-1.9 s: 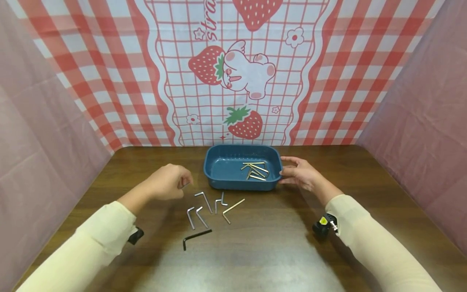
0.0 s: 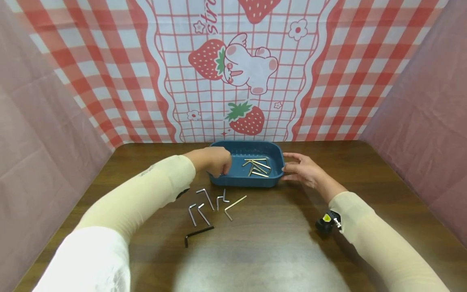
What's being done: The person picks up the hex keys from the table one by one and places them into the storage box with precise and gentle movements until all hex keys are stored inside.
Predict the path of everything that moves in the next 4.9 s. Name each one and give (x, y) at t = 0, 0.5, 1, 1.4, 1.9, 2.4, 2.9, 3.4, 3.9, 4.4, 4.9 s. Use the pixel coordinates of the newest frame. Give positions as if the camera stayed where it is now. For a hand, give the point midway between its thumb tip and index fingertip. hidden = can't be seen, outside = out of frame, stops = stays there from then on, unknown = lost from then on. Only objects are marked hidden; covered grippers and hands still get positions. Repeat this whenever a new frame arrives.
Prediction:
small silver hex key: (216, 170) (208, 172) (223, 174) (235, 176) stops
left hand: (225, 172) (223, 167) (216, 166) (215, 168) (208, 177) (196, 196) (192, 203) (193, 207) (198, 206) (198, 205) (200, 201)

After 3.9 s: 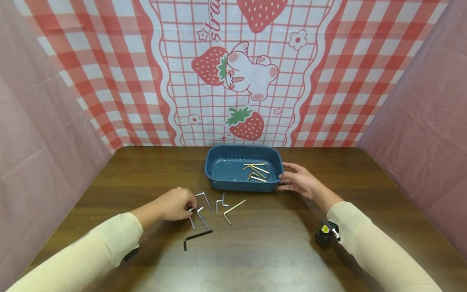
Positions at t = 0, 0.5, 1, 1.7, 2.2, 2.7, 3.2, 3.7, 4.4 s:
silver hex key: (191, 218) (189, 221) (191, 217) (205, 191) (217, 186) (219, 176) (224, 164) (226, 159) (225, 163)
left hand: (197, 210) (197, 208) (199, 205) (209, 187) (221, 177) (225, 164) (229, 155) (232, 151) (233, 157)

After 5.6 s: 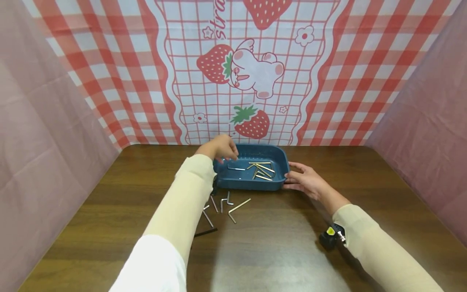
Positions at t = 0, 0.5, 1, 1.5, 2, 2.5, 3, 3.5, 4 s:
left hand: (242, 158) (243, 166) (235, 174) (225, 190) (218, 216) (209, 229) (208, 230) (209, 229) (212, 230)

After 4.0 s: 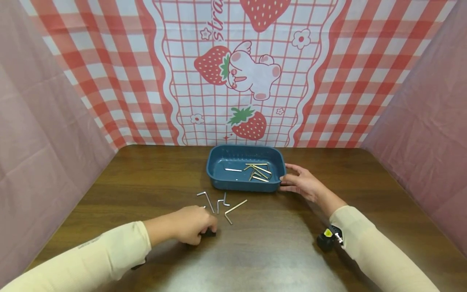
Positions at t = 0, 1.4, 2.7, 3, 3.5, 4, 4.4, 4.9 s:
black hex key: (204, 234) (215, 186) (218, 168) (216, 172) (209, 174) (214, 173) (227, 172) (225, 170)
left hand: (208, 231) (226, 183) (226, 169) (222, 171) (220, 172) (223, 169) (235, 163) (230, 160)

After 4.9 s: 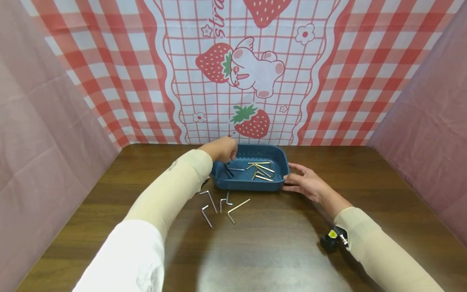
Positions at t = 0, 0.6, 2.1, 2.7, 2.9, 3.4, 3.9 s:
left hand: (233, 159) (236, 157) (213, 185) (205, 202) (207, 208) (210, 209) (212, 211)

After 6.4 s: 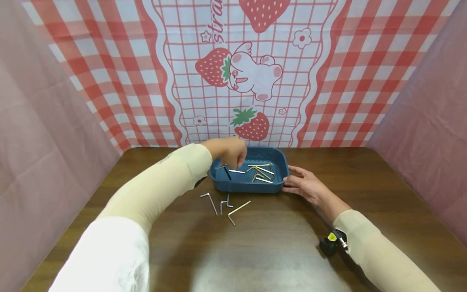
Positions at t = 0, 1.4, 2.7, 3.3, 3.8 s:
silver hex key: (221, 165) (231, 171) (233, 174) hidden hidden
left hand: (238, 165) (238, 162) (251, 164) (245, 171) (232, 182)

